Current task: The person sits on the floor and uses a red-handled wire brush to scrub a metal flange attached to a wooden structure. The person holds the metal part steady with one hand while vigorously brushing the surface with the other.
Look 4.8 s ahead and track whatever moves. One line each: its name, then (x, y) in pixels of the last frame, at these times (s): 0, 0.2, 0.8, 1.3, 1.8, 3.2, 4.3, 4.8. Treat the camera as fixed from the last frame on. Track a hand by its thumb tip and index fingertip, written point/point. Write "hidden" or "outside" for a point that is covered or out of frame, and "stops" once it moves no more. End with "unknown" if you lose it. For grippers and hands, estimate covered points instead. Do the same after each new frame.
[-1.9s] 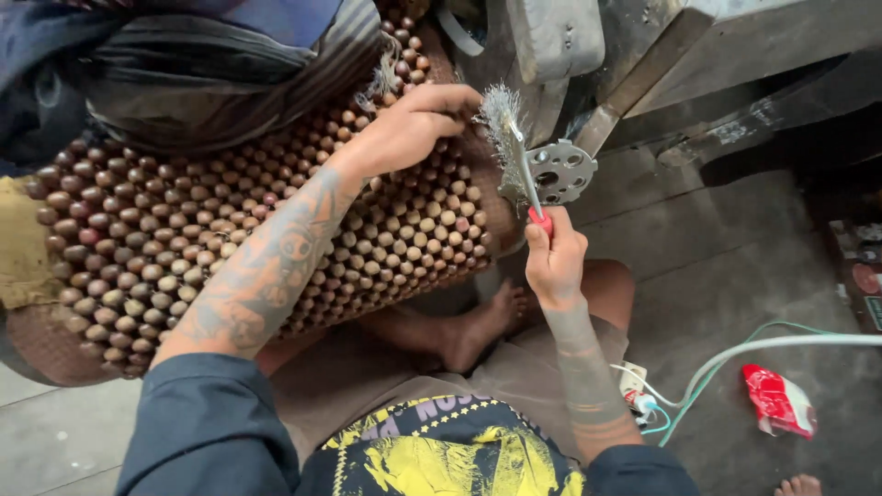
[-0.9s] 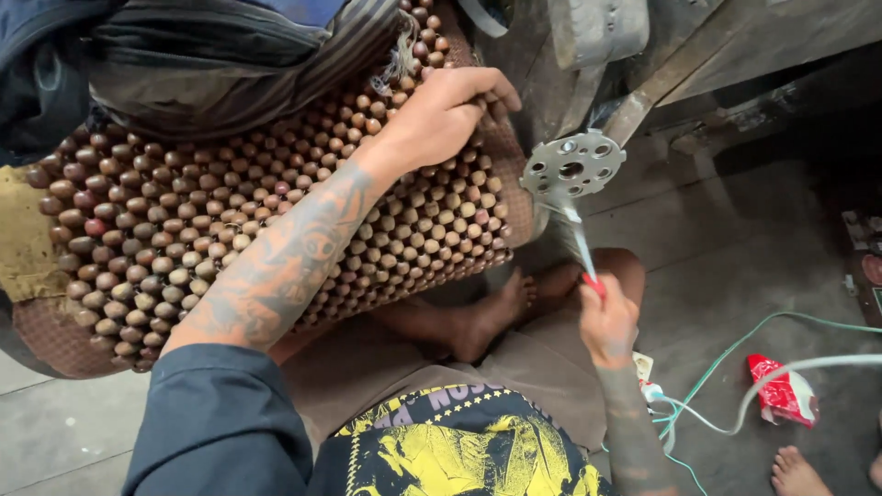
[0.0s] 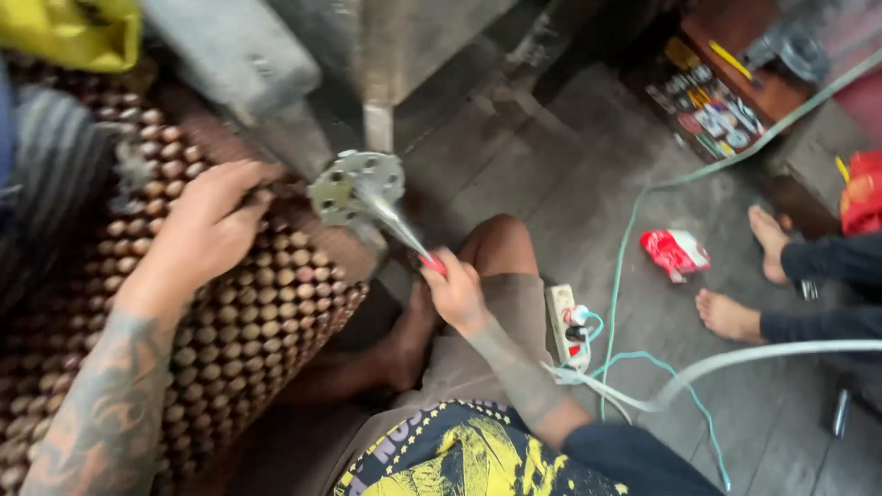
red-handled wire brush: (405, 234) (362, 155) (379, 163) (435, 261) (424, 257) (420, 256) (344, 167) (381, 222)
right hand: (427, 267)/(429, 266) (394, 210)/(394, 210) (408, 218)/(410, 223) (445, 296)/(438, 295) (440, 287)/(442, 296) (438, 299)/(444, 312) (376, 220)/(378, 228) (405, 259)/(409, 261)

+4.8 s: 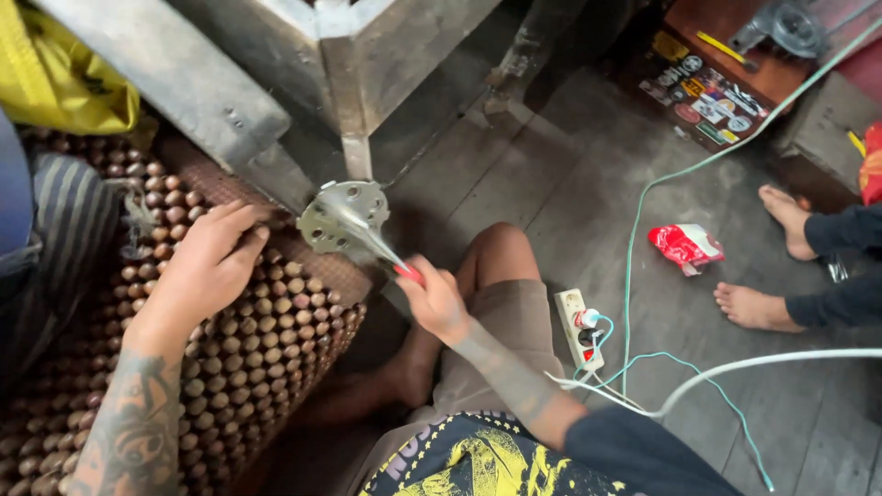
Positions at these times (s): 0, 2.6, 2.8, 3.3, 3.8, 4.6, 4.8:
red-handled wire brush: (375, 244) hidden (394, 273) (416, 282) (370, 231) (403, 220) (437, 278)
left hand: (264, 230)/(275, 213) (289, 217)/(298, 185) (246, 278)/(261, 240) (266, 238)/(275, 216) (264, 235)/(276, 217) (272, 233)/(277, 227) (273, 230)/(267, 238)

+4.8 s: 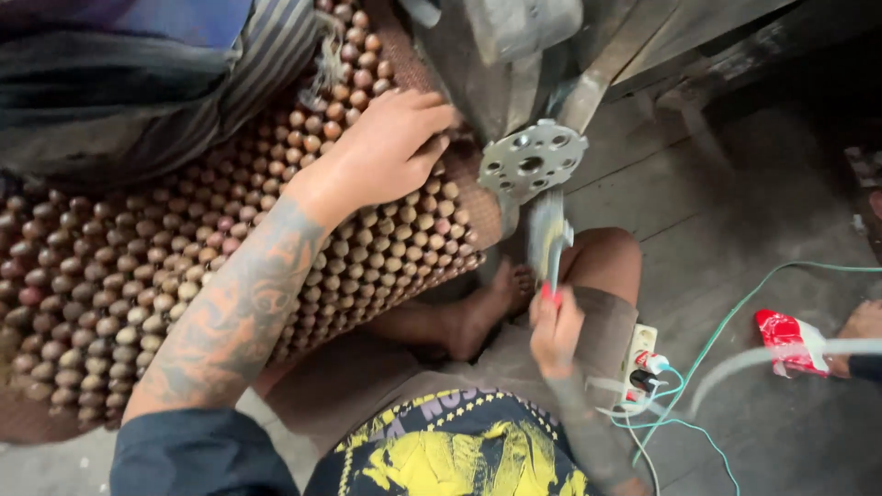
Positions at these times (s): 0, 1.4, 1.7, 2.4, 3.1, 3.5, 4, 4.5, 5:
red-handled wire brush: (551, 259) (552, 270) (607, 120) (604, 119) (636, 123) (567, 277) (571, 189) (581, 133) (544, 247)
left hand: (452, 142)/(440, 146) (437, 141)/(457, 139) (436, 138)/(457, 130) (439, 138)/(461, 129) (440, 139)/(460, 131) (438, 139)/(456, 137) (439, 137)/(460, 128) (440, 138)/(460, 125) (448, 141)/(449, 142)
right hand: (548, 293)/(540, 311) (545, 306)/(539, 320) (582, 190)/(562, 210) (577, 188)/(565, 202) (610, 184)/(593, 202) (564, 312)/(558, 315) (556, 242)/(548, 262) (560, 200)/(554, 224) (542, 285)/(537, 300)

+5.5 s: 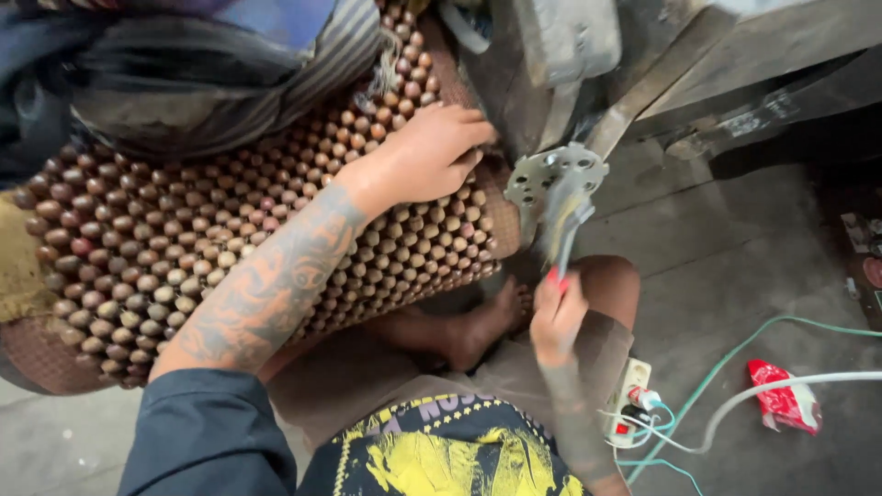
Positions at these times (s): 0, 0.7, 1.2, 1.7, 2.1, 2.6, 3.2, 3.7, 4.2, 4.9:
red-handled wire brush: (565, 241) (589, 213) (603, 158) (562, 273) (625, 173) (580, 220) (552, 274) (527, 249) (788, 288) (646, 197)
left hand: (483, 155)/(485, 155) (476, 152)/(493, 147) (477, 153)/(493, 146) (485, 159)/(480, 155) (485, 158)/(484, 154) (485, 163)/(476, 156) (484, 166)/(473, 154) (484, 167)/(477, 153) (506, 164)/(509, 149) (517, 166)/(498, 168)
right hand: (557, 281)/(546, 297) (569, 256)/(554, 275) (577, 211)/(558, 233) (556, 305)/(544, 320) (600, 217)/(574, 234) (562, 255)/(553, 271) (549, 307)/(538, 320) (528, 284)/(525, 293) (683, 309)/(694, 296) (652, 263)/(650, 248)

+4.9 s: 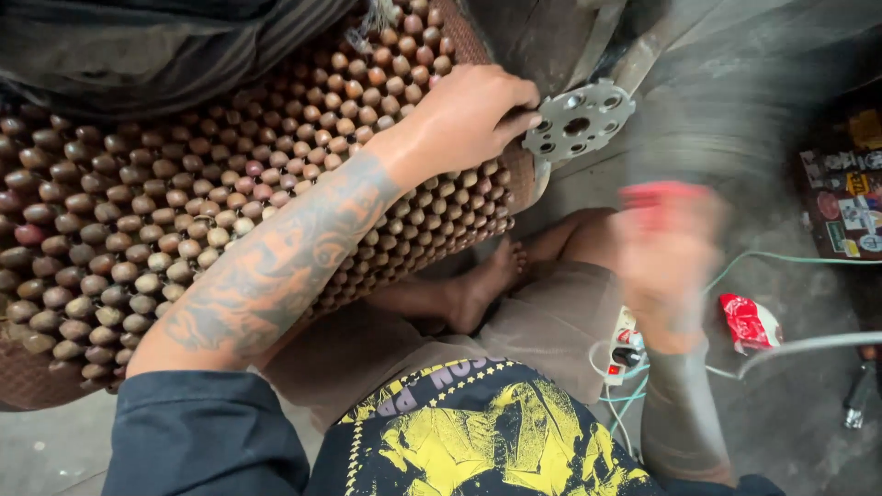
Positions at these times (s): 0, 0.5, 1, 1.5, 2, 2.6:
red-handled wire brush: (682, 145) (710, 146) (646, 158) (638, 152) (639, 153) (633, 147)
right hand: (690, 214)/(685, 199) (694, 226)/(699, 221) (635, 228)/(637, 208) (623, 221)/(628, 206) (624, 222)/(634, 203) (611, 219)/(618, 217)

